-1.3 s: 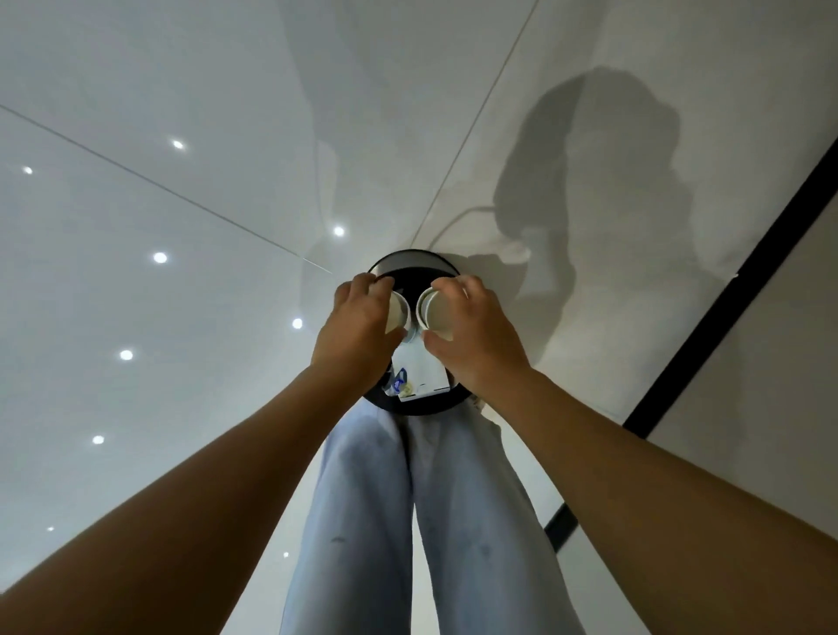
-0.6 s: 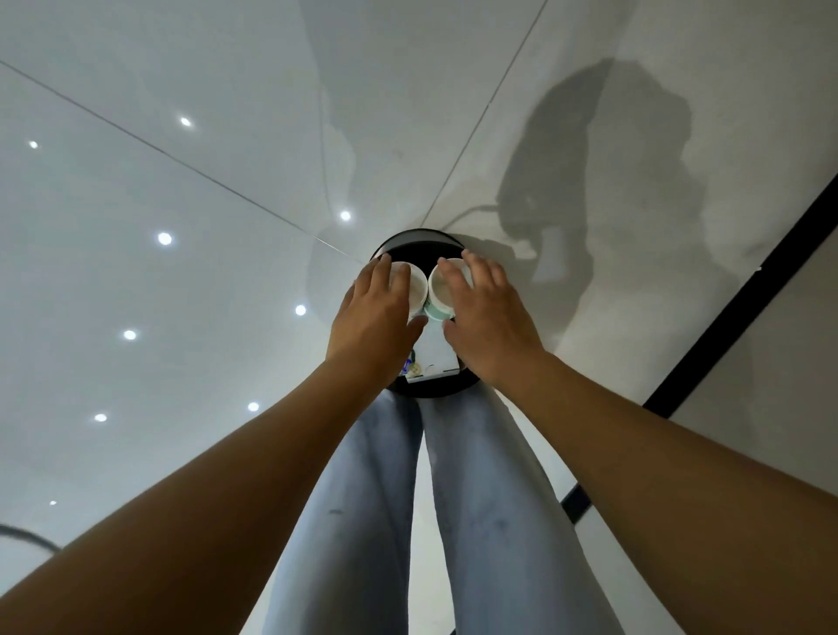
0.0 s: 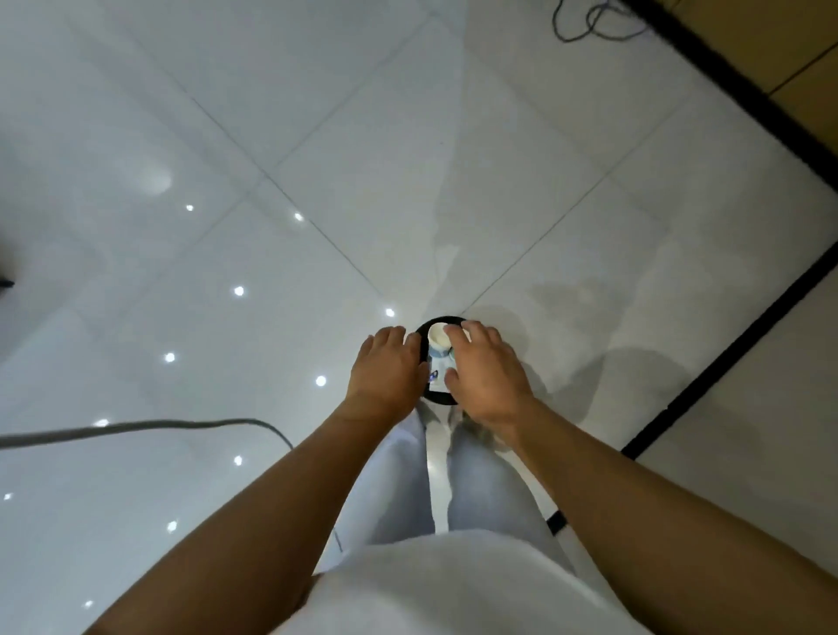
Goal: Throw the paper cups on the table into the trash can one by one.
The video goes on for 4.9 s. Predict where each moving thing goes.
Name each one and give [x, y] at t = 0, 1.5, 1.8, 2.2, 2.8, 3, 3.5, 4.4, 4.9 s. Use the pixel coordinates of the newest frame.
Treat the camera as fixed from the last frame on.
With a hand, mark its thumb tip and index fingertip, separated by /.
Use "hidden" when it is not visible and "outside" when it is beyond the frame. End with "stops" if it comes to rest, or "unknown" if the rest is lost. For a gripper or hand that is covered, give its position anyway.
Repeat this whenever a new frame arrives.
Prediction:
left hand: [425, 354]/[416, 330] outside outside outside outside outside outside outside outside
right hand: [447, 361]/[446, 322] outside outside outside outside outside outside outside outside

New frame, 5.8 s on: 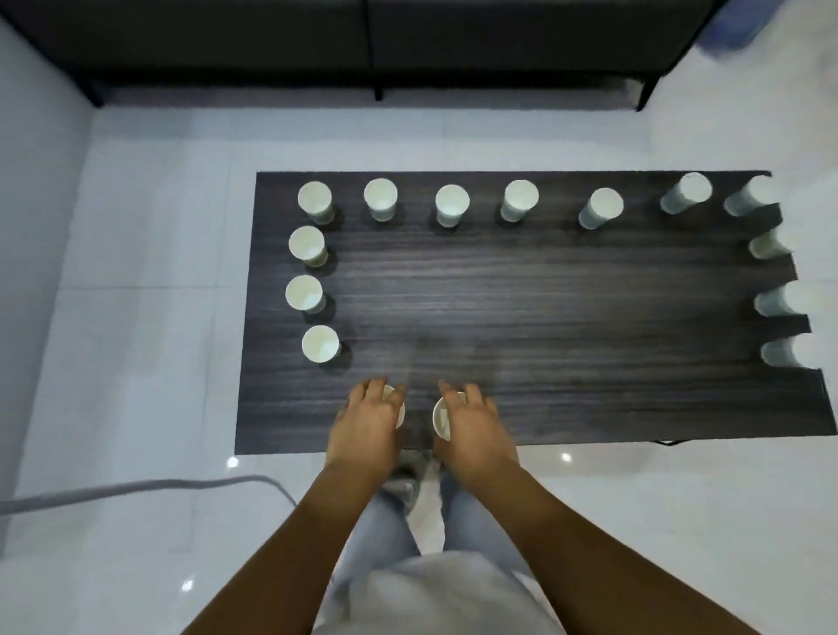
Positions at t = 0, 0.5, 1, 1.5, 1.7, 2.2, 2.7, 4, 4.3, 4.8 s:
white paper cup: [392, 406] [500, 471] outside outside hidden hidden hidden outside outside outside
white paper cup: [446, 415] [571, 518] outside outside hidden hidden hidden outside outside outside
left hand: [401, 417]/[402, 373] [508, 488]/[516, 446] outside outside unknown
right hand: [436, 436]/[441, 376] [545, 533]/[594, 468] outside unknown

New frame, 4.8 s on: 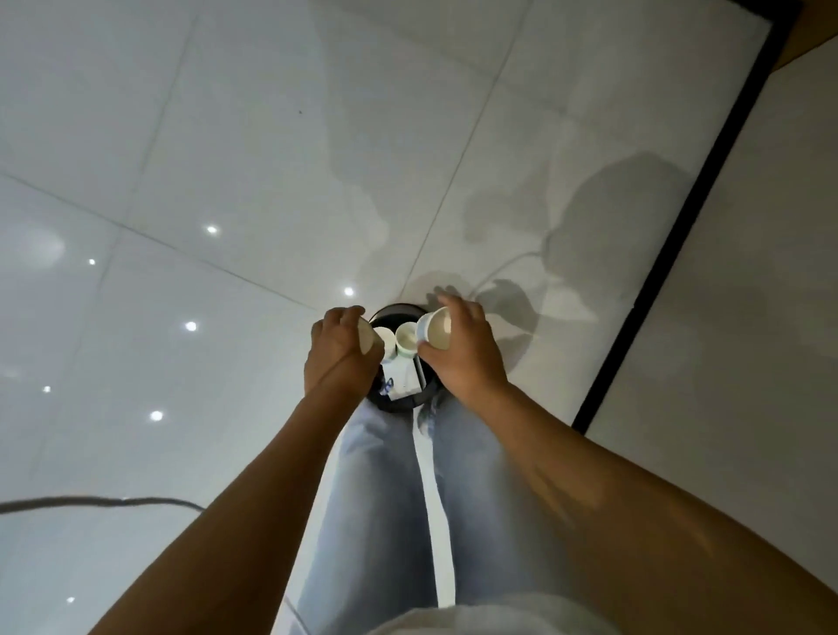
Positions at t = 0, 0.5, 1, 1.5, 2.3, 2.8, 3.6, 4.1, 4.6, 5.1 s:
white paper cup: [365, 338] [387, 339] [389, 344] [369, 405] outside hidden hidden hidden hidden hidden
white paper cup: [436, 329] [413, 331] [405, 342] [391, 348] [391, 348] hidden hidden hidden hidden hidden
left hand: [377, 339]/[361, 305] [391, 341]/[380, 317] [396, 349]/[386, 321] [337, 362]/[322, 328] outside outside outside outside outside outside
right hand: [422, 342]/[440, 295] [405, 340]/[415, 308] [399, 355]/[401, 316] [356, 349]/[354, 307] outside outside outside outside outside outside

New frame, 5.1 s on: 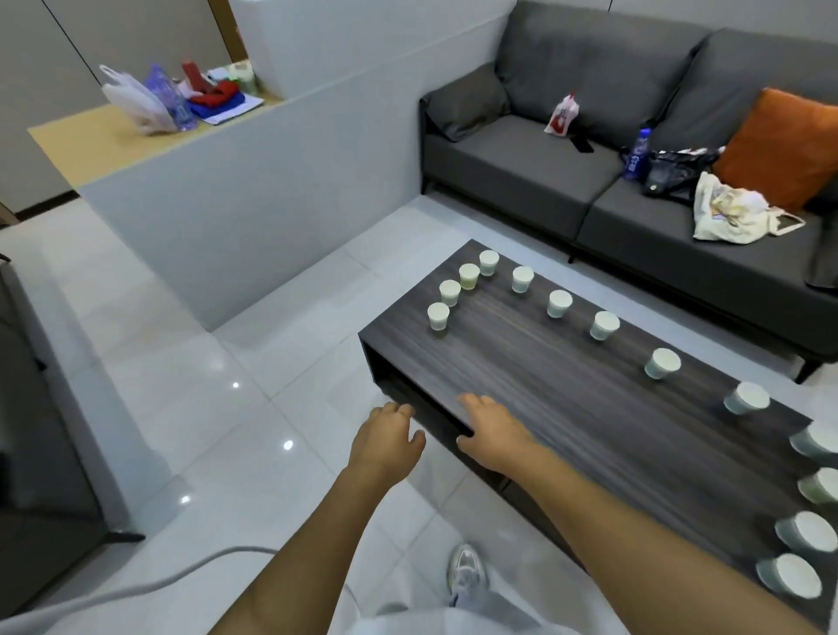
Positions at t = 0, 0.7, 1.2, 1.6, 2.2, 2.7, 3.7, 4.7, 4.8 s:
white paper cup: [439, 316] [439, 316] [439, 316] [439, 316] [425, 312] [419, 315] [479, 397] outside hidden
white paper cup: [450, 292] [450, 292] [450, 292] [450, 292] [443, 295] [440, 311] [472, 428] outside hidden
left hand: [421, 424]/[410, 405] [408, 274]/[406, 271] [427, 279]/[425, 278] [447, 307]/[441, 297] [431, 315]/[428, 300] [424, 318]/[423, 303] [468, 399]/[495, 396] unknown
right hand: [459, 433]/[461, 396] [443, 291]/[452, 280] [452, 278]/[458, 269] [454, 293]/[459, 281] [435, 298]/[443, 283] [436, 315]/[440, 303] [456, 420]/[487, 423] unknown

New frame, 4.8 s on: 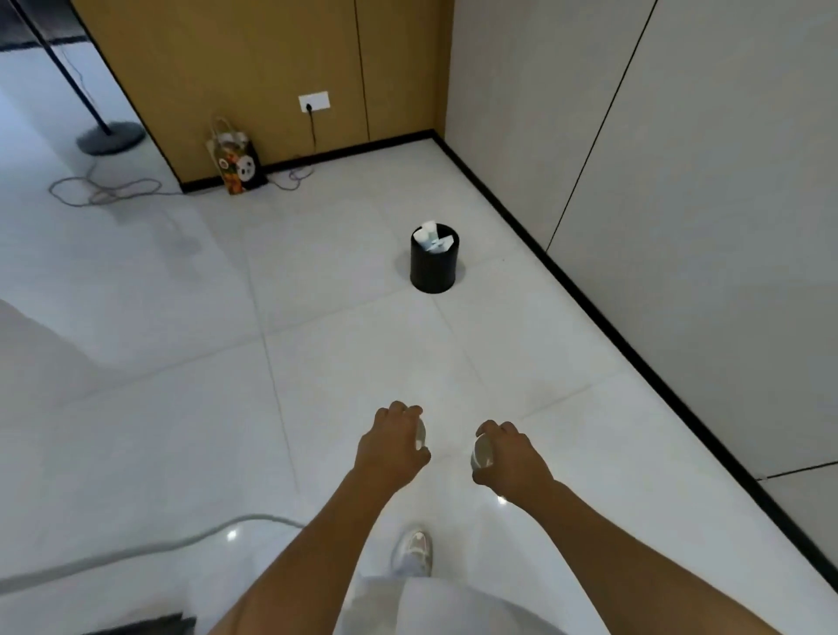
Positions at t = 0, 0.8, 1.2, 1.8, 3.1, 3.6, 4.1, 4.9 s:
white paper cup: [419, 433] [468, 213] [458, 163] [425, 130] [421, 229] [413, 211] hidden hidden
white paper cup: [482, 453] [517, 222] [500, 167] [455, 123] [428, 223] [421, 209] hidden hidden
left hand: [425, 445]/[419, 404] [472, 215]/[466, 201] [462, 164]/[456, 156] [431, 129]/[419, 127] [425, 227]/[412, 230] [414, 212]/[402, 215] [406, 161]/[393, 167] [523, 195]/[518, 215]
right hand: [475, 472]/[478, 435] [512, 231]/[512, 218] [495, 176]/[496, 166] [454, 129]/[451, 124] [428, 225]/[421, 223] [424, 208]/[412, 207] [412, 153]/[396, 155] [503, 189]/[484, 202]

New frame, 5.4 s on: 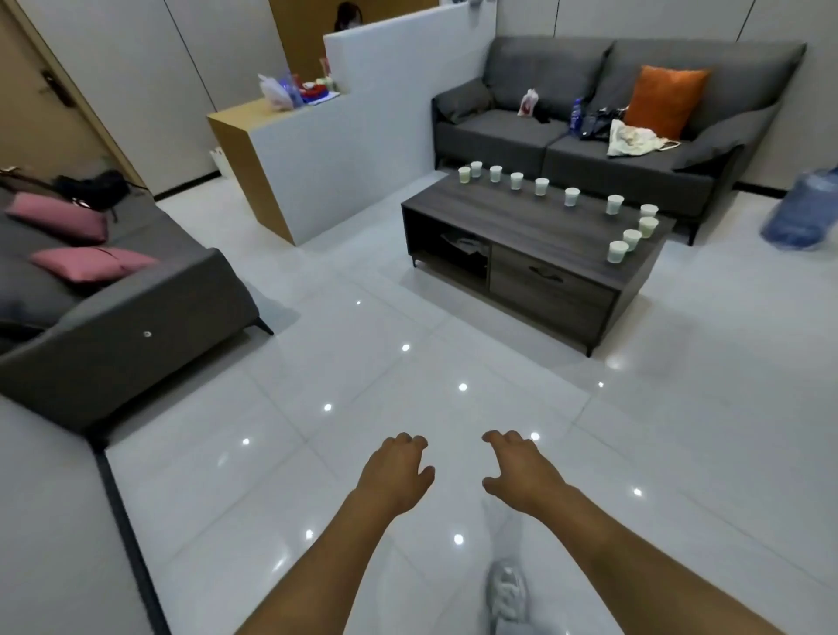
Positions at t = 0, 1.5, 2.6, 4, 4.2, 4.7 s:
left hand: [433, 462]/[423, 436] [381, 184]/[376, 185] [375, 128]/[375, 131] [463, 108]/[469, 112] [467, 113]/[473, 118] [473, 138]/[481, 143]
right hand: [485, 476]/[485, 431] [405, 188]/[406, 181] [393, 136]/[399, 136] [451, 119]/[460, 126] [454, 123]/[460, 130] [461, 148]/[468, 155]

